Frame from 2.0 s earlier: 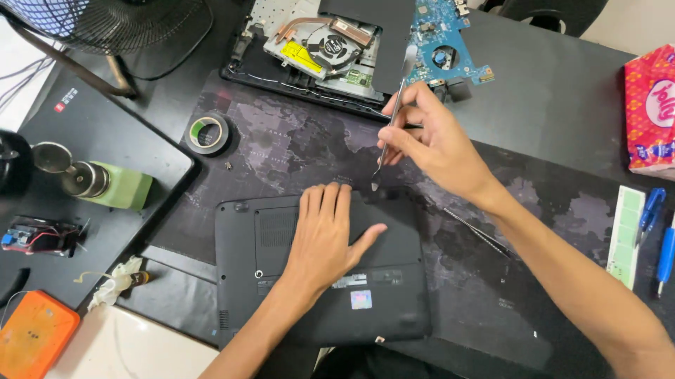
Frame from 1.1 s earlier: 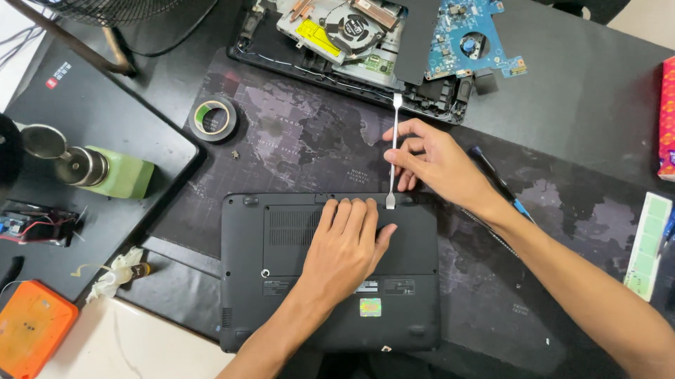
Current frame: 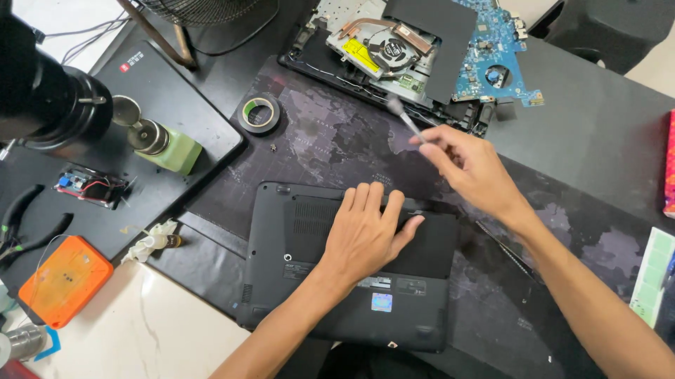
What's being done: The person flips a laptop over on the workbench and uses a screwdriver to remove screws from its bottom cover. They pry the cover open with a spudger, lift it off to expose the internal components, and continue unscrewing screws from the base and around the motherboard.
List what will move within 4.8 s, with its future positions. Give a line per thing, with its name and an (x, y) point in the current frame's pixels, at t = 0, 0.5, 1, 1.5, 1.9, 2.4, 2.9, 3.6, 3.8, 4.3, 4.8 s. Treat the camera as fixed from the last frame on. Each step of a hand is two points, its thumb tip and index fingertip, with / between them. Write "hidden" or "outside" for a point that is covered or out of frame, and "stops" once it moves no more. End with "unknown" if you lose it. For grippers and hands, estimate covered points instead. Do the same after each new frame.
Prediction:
metal spudger: (419, 135) (410, 162) stops
black cover panel with foil lining: (371, 238) (386, 237) (413, 247) (633, 181) stops
blue motherboard: (491, 55) (491, 55) (491, 55) (491, 55) (491, 55) (488, 58) (487, 61) (493, 49) (488, 54) (484, 51) (479, 62)
left hand: (421, 221)/(395, 204) (412, 214)/(385, 210) (457, 276)/(454, 269) (471, 210)/(474, 174) (479, 124)/(470, 97) (456, 92)/(452, 66) (477, 108)/(488, 75) (496, 93)/(502, 66) (488, 98)/(495, 71) (483, 92)/(491, 66) (466, 108)/(475, 84)
right hand: (424, 151)/(417, 141) (430, 164)/(418, 159) (477, 314)/(428, 227) (604, 195)/(655, 163) (570, 114)/(590, 84) (520, 116)/(523, 97) (530, 88)/(520, 80) (506, 95)/(512, 71) (521, 85)/(524, 72) (511, 90)/(511, 75) (545, 75)/(557, 59)

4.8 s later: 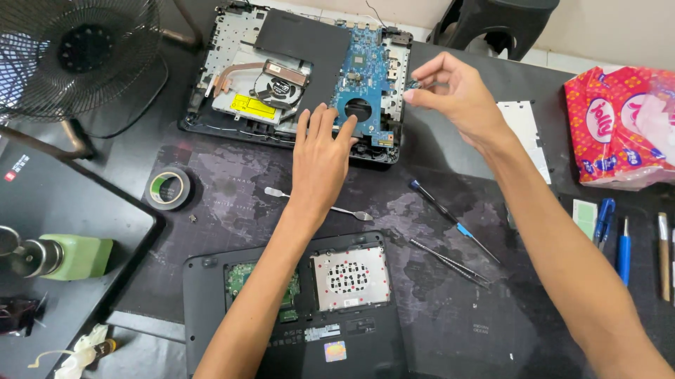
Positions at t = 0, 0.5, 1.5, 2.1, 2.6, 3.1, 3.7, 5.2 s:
black and blue screwdriver: (455, 220) (455, 220) (455, 220) (441, 202) (388, 167) (181, 320) (177, 325) (171, 363)
left hand: (351, 139)/(351, 115) (329, 145)/(342, 117) (201, 327)/(170, 314) (205, 317)/(171, 299) (142, 301)/(137, 285) (145, 305)/(148, 284) (137, 311)/(149, 295) outside/(138, 362)
right hand: (409, 95)/(417, 77) (360, 110)/(352, 92) (381, 300)/(377, 255) (432, 220)/(440, 191) (364, 179)/(368, 161) (148, 351)/(109, 337) (145, 360)/(106, 350) outside

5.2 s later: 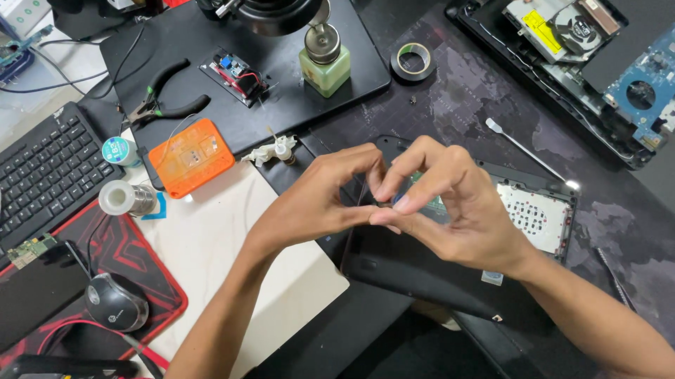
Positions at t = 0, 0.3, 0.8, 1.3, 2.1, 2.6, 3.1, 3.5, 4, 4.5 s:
black laptop: (460, 234) (460, 234) (460, 234) (460, 234) (457, 236) (456, 213) stops
black and blue screwdriver: (392, 202) (389, 194) (431, 157) (616, 46) (654, 51) (471, 176) (356, 223) (340, 238) (334, 255) (345, 229)
left hand: (386, 215)/(370, 183) (386, 213)/(367, 185) (375, 206)/(375, 198) (414, 109)/(409, 100) (406, 177)/(384, 139) (403, 137)/(391, 111) (309, 212)/(318, 206) (332, 239)/(349, 218) (358, 251)/(336, 227) (356, 252)/(346, 220)
right hand: (390, 224)/(409, 196) (385, 220)/(406, 183) (440, 162)/(486, 101) outside/(666, 26) outside (487, 158)/(556, 102) (374, 222)/(398, 191) (343, 248)/(362, 218) (350, 287)/(357, 248) (367, 236)/(368, 215)

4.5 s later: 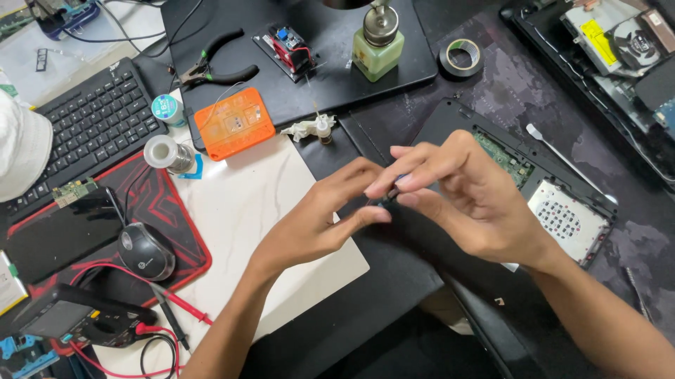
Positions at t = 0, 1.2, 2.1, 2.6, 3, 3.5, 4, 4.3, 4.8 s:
black and blue screwdriver: (392, 192) (389, 204) (389, 214) (380, 184) (413, 188) outside outside outside outside
left hand: (391, 225)/(384, 194) (391, 217)/(376, 190) (387, 221)/(376, 193) (375, 224)/(370, 198) (374, 214)/(371, 205) (423, 142)/(424, 135) (478, 99)/(484, 82) (605, 145)/(611, 129) outside
right hand: (406, 209)/(414, 185) (389, 226)/(404, 205) (378, 232)/(382, 210) (383, 202)/(365, 181) (417, 199)/(412, 176) outside outside outside outside

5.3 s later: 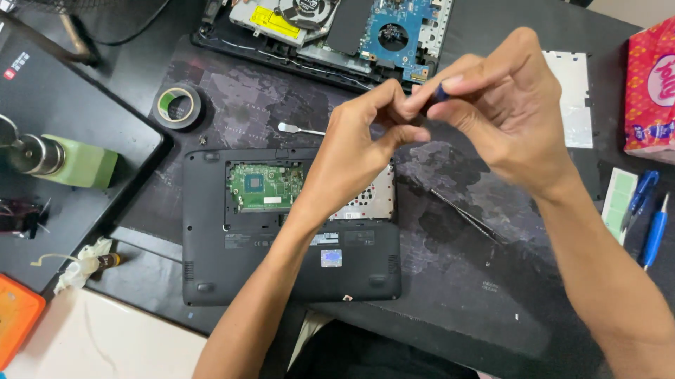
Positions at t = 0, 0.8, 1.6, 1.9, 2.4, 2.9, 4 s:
black and blue screwdriver: (430, 102) (425, 106) (420, 115) (418, 119) (406, 113) (425, 137) (443, 324)
left hand: (416, 125)/(415, 116) (429, 132)/(435, 94) (420, 135)/(398, 117) (426, 144)/(404, 117) (377, 168)/(380, 146) (236, 148)/(228, 147) (373, 266)/(376, 252)
right hand: (432, 108)/(469, 81) (434, 103)/(461, 74) (427, 136)/(459, 87) (426, 129)/(452, 94) (417, 119)/(431, 68) (452, 128)/(500, 83) (454, 326)/(482, 316)

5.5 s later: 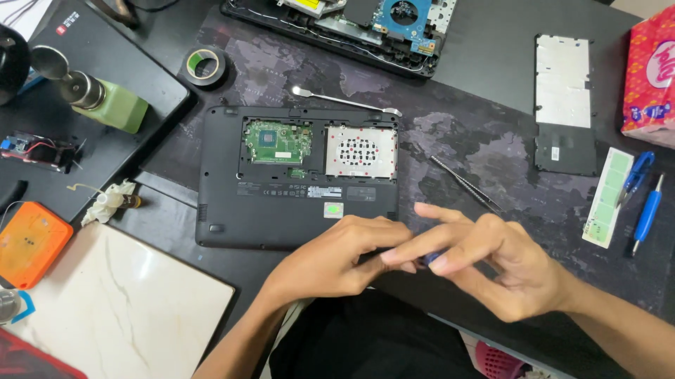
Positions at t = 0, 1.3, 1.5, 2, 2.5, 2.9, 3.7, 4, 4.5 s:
black laptop: (299, 179) (299, 179) (299, 179) (299, 179) (299, 179) (299, 179) (299, 179) (303, 177) (274, 167)
black and blue screwdriver: (424, 259) (434, 271) (430, 279) (409, 265) (422, 162) (362, 154) (392, 136) (415, 163) (371, 97)
left hand: (412, 280)/(416, 259) (413, 296)/(420, 267) (420, 294)/(424, 267) (384, 284)/(387, 248) (337, 224)/(332, 216) (195, 100)/(189, 96) (226, 84)/(191, 66) (231, 154)/(185, 127) (202, 173)/(156, 161)
right hand: (436, 274)/(443, 253) (448, 296)/(459, 287) (437, 318)/(452, 293) (431, 298)/(440, 268) (435, 143)/(468, 102) (363, 151)/(363, 127) (389, 151)/(392, 115) (413, 177)/(414, 147) (373, 96)/(369, 74)

